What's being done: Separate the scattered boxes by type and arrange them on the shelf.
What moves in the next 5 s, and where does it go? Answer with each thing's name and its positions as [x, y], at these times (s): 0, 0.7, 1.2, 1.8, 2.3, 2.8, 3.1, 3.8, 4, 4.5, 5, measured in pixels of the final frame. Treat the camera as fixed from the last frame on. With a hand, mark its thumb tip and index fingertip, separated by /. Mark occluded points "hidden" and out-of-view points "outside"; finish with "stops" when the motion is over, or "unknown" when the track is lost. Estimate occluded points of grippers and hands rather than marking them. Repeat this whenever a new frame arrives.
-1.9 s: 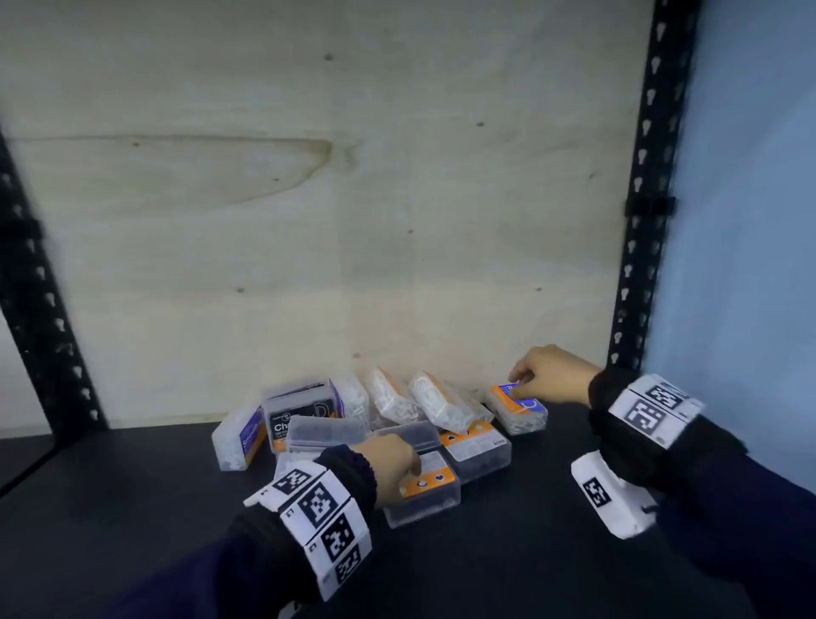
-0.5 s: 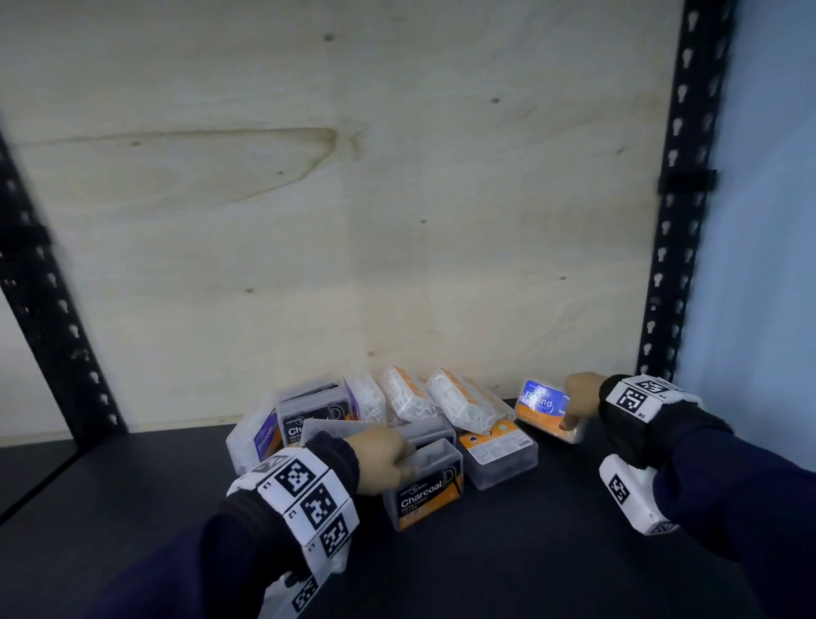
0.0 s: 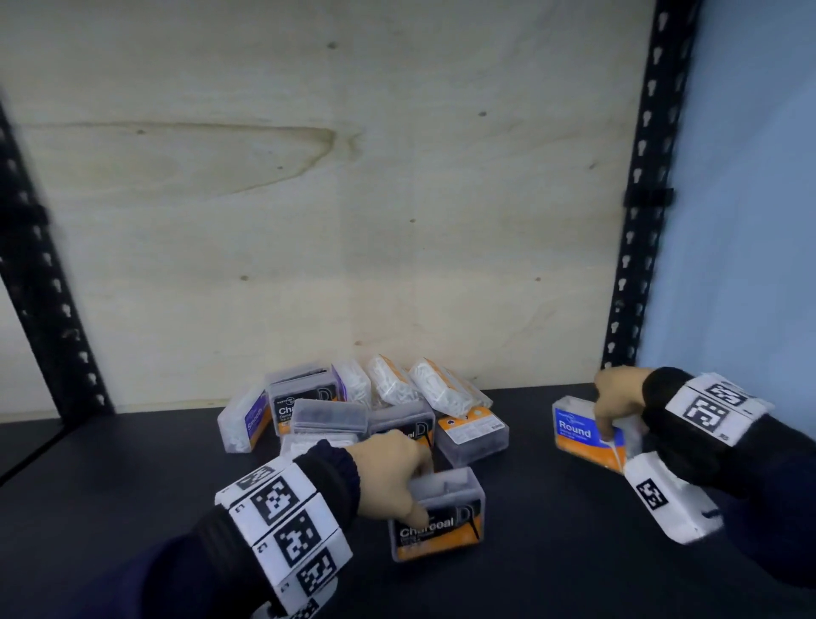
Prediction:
blue Round floss box: [592, 434] [667, 513] [661, 522] [654, 533] stops
black Charcoal floss box: [437, 516] [473, 550] stops
black Charcoal floss box: [472, 435] [472, 435] [469, 437] [477, 448] [490, 454] [497, 437] [497, 434] [547, 495] [546, 536] [523, 586] [523, 586]
purple Smooth floss box: hidden [276, 492] [292, 502] [290, 503] [288, 503] [279, 496] [279, 499] [294, 516] [307, 515] [263, 540] [36, 602]
left hand: [424, 511]/[424, 473] [455, 536]/[460, 477] [261, 524]/[288, 480] [270, 507]/[288, 483] [269, 515]/[273, 492] [270, 473]/[280, 468] [283, 454]/[294, 445] [290, 503]/[311, 458] [305, 500]/[319, 452] [279, 517]/[287, 473] [81, 572]/[107, 514]
right hand: [608, 436]/[609, 408] [642, 468]/[650, 459] [496, 453]/[472, 420] [490, 467]/[473, 426] [499, 459]/[492, 440] [510, 416]/[500, 415] [511, 435]/[499, 411] [562, 491]/[559, 464] [555, 527]/[553, 499] [460, 529]/[449, 477] outside/[239, 549]

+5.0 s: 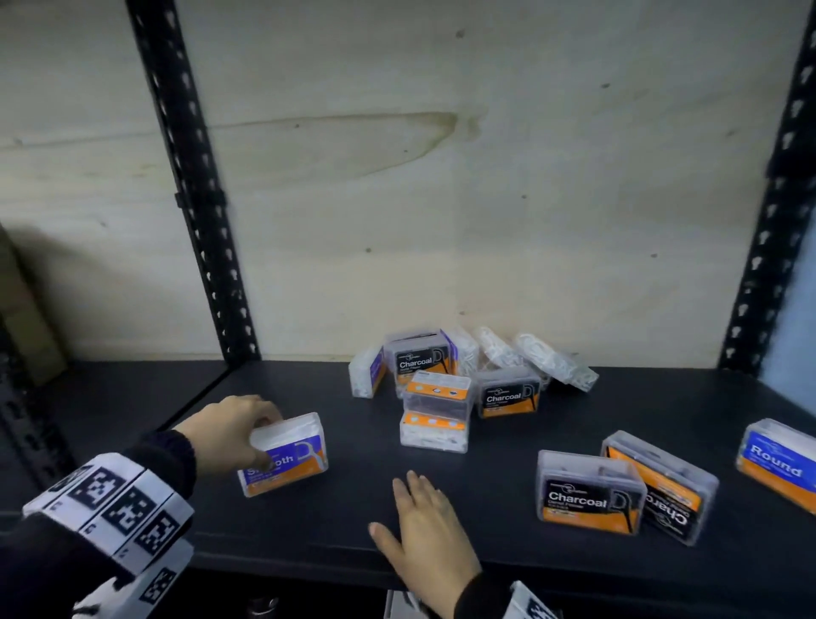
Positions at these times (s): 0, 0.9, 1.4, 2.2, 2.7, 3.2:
purple Smooth floss box: [283, 454] [240, 451] stops
purple Smooth floss box: [367, 371] [367, 371] [365, 374] [360, 379] [347, 400] [334, 415]
black Charcoal floss box: [437, 393] hidden hidden [440, 397] [512, 422] [525, 452]
left hand: [278, 457]/[287, 422] [313, 389]/[309, 364] unknown
right hand: [351, 510]/[381, 463] [364, 406]/[388, 401] unknown

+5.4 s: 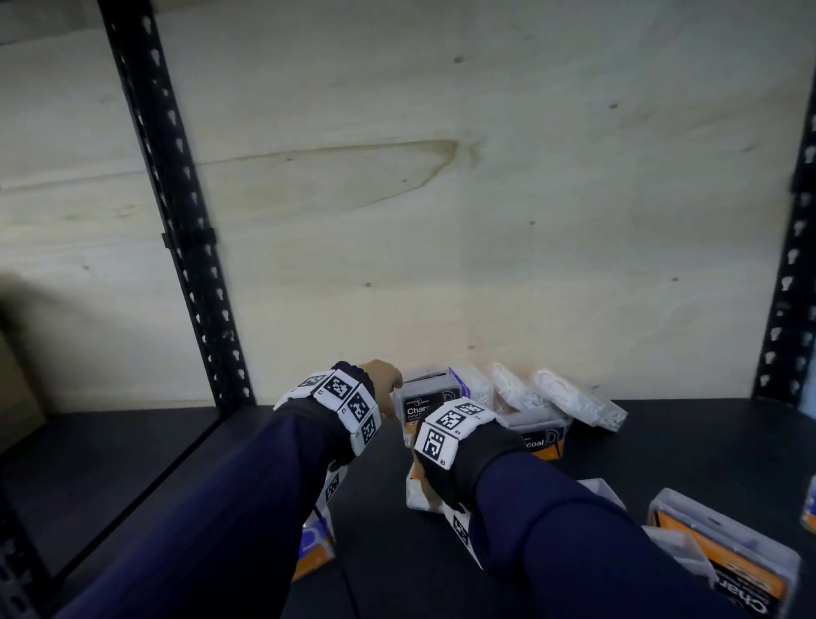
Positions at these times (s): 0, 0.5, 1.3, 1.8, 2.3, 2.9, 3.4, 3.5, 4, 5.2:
purple Smooth floss box: hidden hidden [382, 517] [355, 534] stops
black Charcoal floss box: hidden [419, 408] [356, 413] [332, 412] [465, 499] [487, 510] stops

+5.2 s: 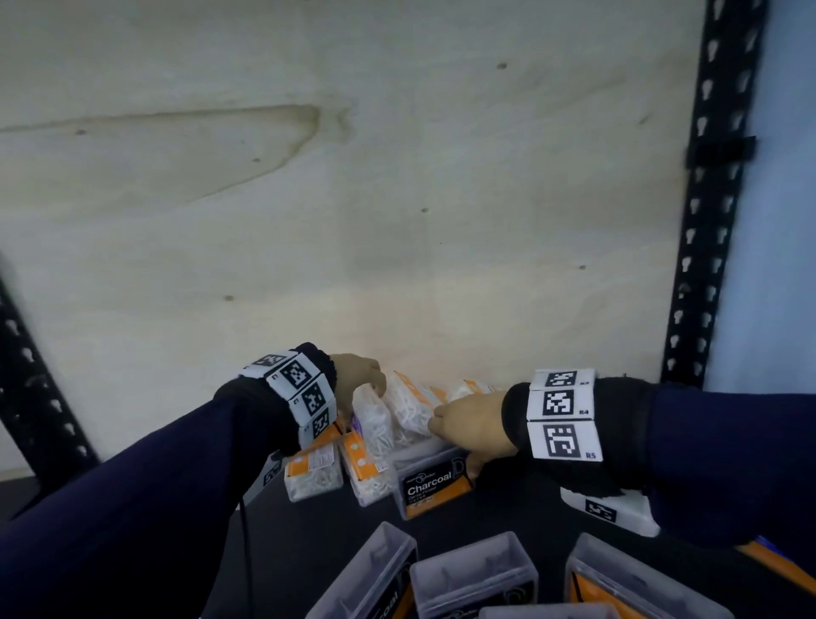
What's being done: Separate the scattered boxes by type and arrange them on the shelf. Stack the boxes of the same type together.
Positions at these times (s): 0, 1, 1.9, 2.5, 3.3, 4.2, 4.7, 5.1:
black Charcoal floss box: [431, 479] [520, 524] [530, 531] stops
purple Smooth floss box: [372, 419] [366, 443] outside outside outside stops
black Charcoal floss box: [319, 438] [319, 438] [319, 438] [319, 438] [319, 438] [300, 435] stops
purple Smooth floss box: [477, 571] [477, 571] [477, 571] [477, 571] [477, 571] [519, 461] [526, 449] [530, 446]
left hand: [352, 417]/[381, 390] [379, 420]/[371, 398] outside outside [22, 565]/[68, 503] [283, 427]/[300, 390] [284, 430]/[302, 398] [288, 435]/[304, 404]
right hand: [467, 468]/[438, 432] [538, 526]/[502, 479] outside outside outside [526, 487]/[544, 451] [537, 428]/[537, 428] [539, 443]/[528, 421]

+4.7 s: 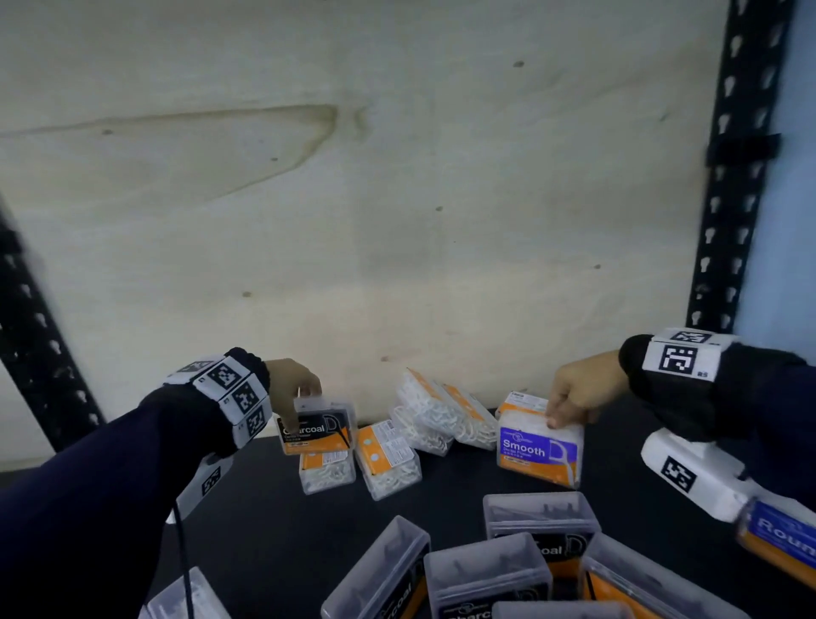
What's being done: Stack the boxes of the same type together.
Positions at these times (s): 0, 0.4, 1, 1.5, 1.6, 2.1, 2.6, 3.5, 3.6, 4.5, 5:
black Charcoal floss box: [316, 428] [315, 434] [122, 472] [84, 497] [115, 494] [329, 462] [406, 470] [434, 512] stops
purple Smooth floss box: [539, 448] [543, 445] [285, 491] [262, 606] stops
blue Round floss box: [524, 405] [524, 405] [524, 405] [524, 405] [524, 405] [524, 405] [524, 405] [524, 405] [524, 405] [533, 422] [555, 417]
left hand: [299, 424]/[317, 393] [304, 429]/[318, 399] [114, 475]/[129, 436] [77, 500]/[100, 452] [109, 495]/[131, 450] [320, 459]/[321, 423] [394, 466]/[386, 429] [395, 441]/[414, 418] [384, 425]/[399, 405] [411, 410]/[437, 383] [427, 382]/[420, 364]
right hand: [550, 427]/[550, 428] [552, 442]/[541, 420] [276, 478]/[303, 456] [221, 577]/[268, 538] [238, 560]/[258, 536] [602, 540]/[560, 496] outside/[708, 599] [718, 571]/[684, 536] [658, 491]/[635, 458] [540, 442]/[537, 407] [552, 413]/[565, 403]

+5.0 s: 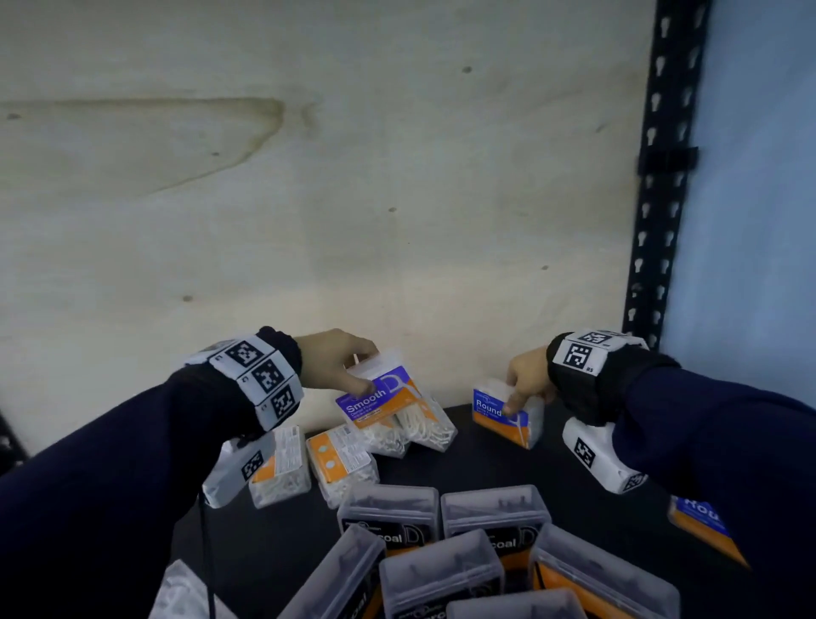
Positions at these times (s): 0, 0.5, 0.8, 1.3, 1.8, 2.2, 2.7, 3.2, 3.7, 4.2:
blue Round floss box: [507, 413] [541, 408] [647, 440] [772, 596] outside stops
purple Smooth floss box: [377, 391] [358, 402] [401, 406] [470, 429] [338, 490] outside outside outside outside hidden
left hand: [382, 385]/[376, 367] [361, 382]/[359, 363] [411, 383]/[403, 363] [497, 420]/[467, 388] [355, 484]/[349, 431] outside outside outside outside/[218, 560] outside/[205, 533]
right hand: [505, 409]/[517, 399] [552, 402]/[553, 384] [651, 423]/[642, 403] [768, 580]/[733, 509] outside outside outside outside outside outside

